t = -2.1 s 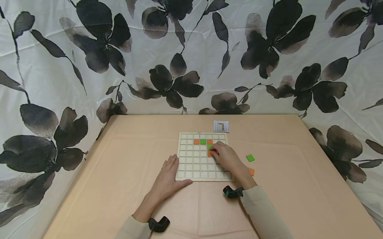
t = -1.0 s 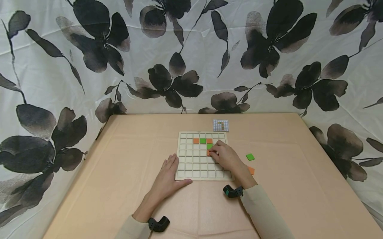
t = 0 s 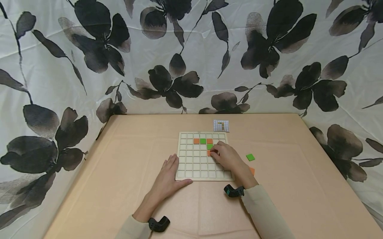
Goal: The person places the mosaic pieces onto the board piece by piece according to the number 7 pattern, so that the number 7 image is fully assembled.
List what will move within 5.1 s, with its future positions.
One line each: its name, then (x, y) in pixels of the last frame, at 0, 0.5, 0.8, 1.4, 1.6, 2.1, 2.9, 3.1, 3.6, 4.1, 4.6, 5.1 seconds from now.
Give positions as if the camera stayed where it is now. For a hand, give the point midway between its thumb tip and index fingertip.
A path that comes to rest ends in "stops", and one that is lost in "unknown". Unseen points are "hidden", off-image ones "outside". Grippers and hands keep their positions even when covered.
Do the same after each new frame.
right hand: (209, 154) (209, 154) (209, 154) (209, 153) (210, 153) (214, 149) (219, 149) (219, 149) (223, 145) (229, 140) (239, 138) (245, 143)

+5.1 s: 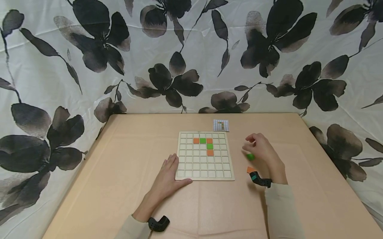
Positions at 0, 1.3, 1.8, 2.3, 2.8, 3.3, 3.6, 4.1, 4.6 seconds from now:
green square mosaic tile: (250, 157) (249, 154) (250, 153) (251, 151) (249, 151) (248, 151) (248, 151) (246, 145) (243, 144)
right hand: (245, 144) (247, 155) (248, 155) (248, 153) (247, 152) (245, 152) (246, 152) (244, 147) (242, 145)

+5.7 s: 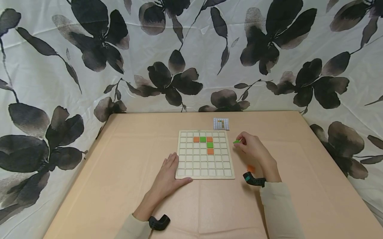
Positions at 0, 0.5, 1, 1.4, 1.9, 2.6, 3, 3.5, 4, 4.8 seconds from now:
green square mosaic tile: (237, 141) (233, 142) (230, 143) (225, 144) (218, 147) (211, 155) (209, 160) stops
right hand: (236, 143) (232, 144) (230, 144) (224, 144) (219, 147) (211, 155) (208, 160) (207, 161) (208, 160) (210, 158)

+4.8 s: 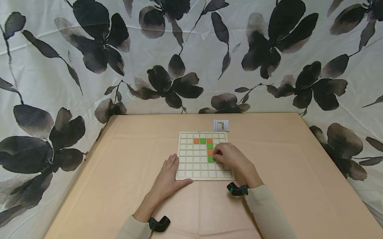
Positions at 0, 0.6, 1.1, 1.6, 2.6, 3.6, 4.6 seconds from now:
right hand: (212, 157) (217, 153) (216, 153) (216, 153) (216, 148) (222, 146) (236, 145)

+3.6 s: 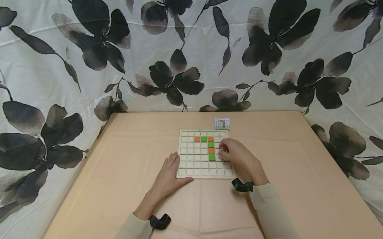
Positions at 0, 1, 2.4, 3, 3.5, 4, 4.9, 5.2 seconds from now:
orange square mosaic tile: hidden (252, 169) (254, 163) (254, 162) (253, 161) (246, 159) (236, 156) (235, 156)
right hand: (219, 152) (234, 152) (249, 168) (249, 168) (248, 168) (243, 163) (234, 159) (232, 158)

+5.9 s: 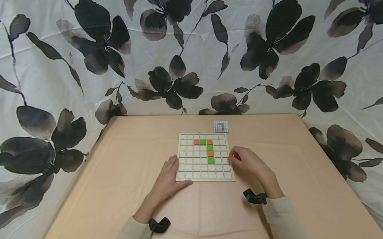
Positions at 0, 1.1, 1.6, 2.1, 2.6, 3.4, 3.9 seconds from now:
orange square mosaic tile: (231, 157) (230, 156) (229, 157) (226, 157) (224, 157) (217, 159) (214, 161)
right hand: (229, 160) (228, 159) (226, 161) (225, 160) (223, 159) (216, 162) (212, 164)

